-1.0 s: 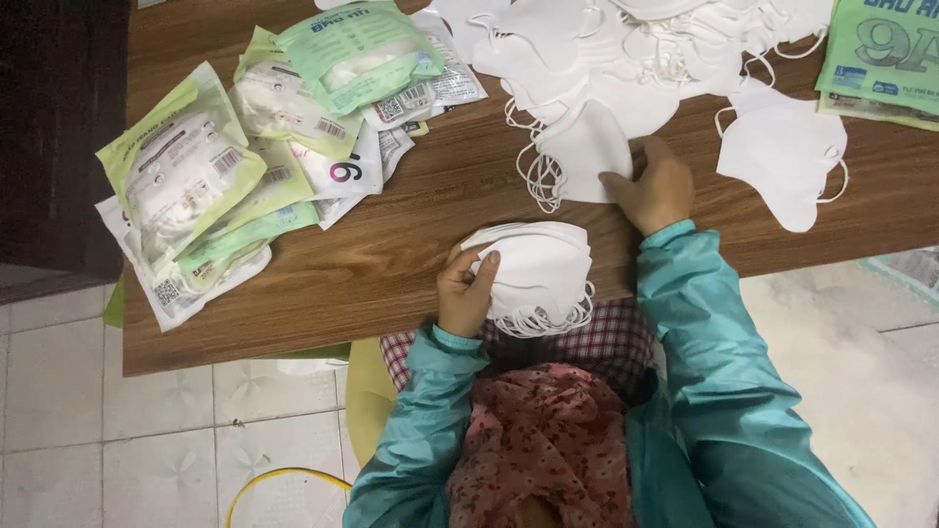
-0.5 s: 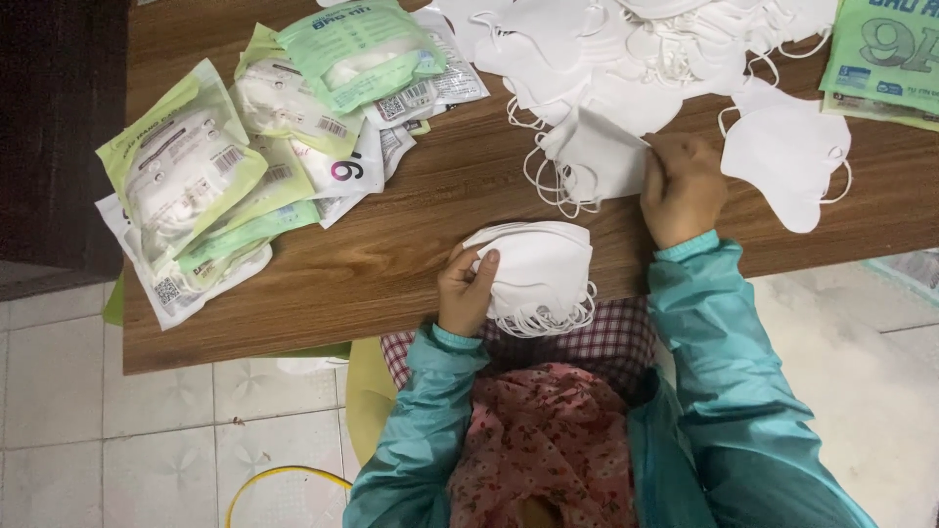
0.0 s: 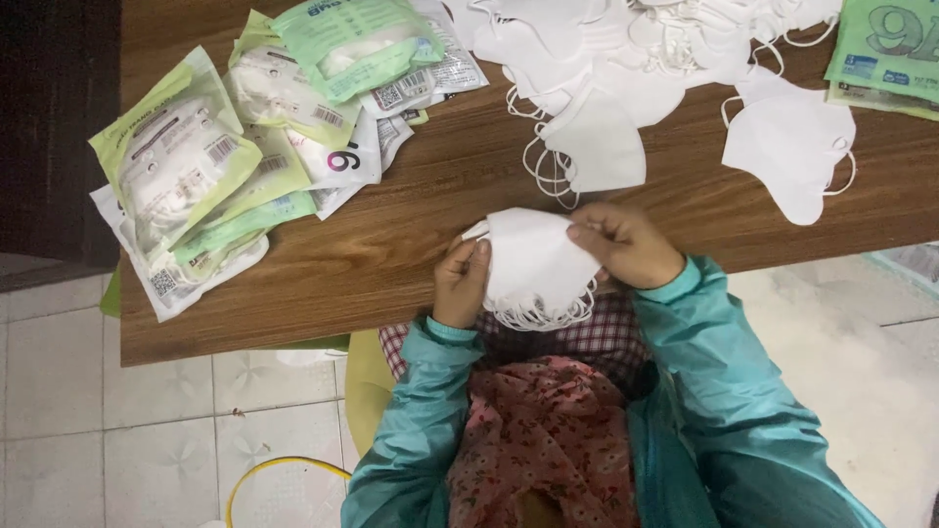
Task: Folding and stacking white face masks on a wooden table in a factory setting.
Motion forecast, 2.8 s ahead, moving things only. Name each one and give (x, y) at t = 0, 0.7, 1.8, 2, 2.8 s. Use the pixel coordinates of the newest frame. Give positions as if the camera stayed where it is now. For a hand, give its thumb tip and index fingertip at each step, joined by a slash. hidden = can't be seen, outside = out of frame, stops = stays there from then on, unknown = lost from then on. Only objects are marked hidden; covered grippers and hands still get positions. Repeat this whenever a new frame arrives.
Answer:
white folded face mask: (538, 258) (537, 268) (539, 262) (541, 261) (518, 284)
white folded face mask: (599, 145) (599, 145) (592, 140) (594, 138) (554, 226)
right hand: (575, 231)/(564, 230) (558, 229)/(552, 232) (608, 165)/(634, 134) (613, 161)/(632, 144) (589, 208)/(574, 189)

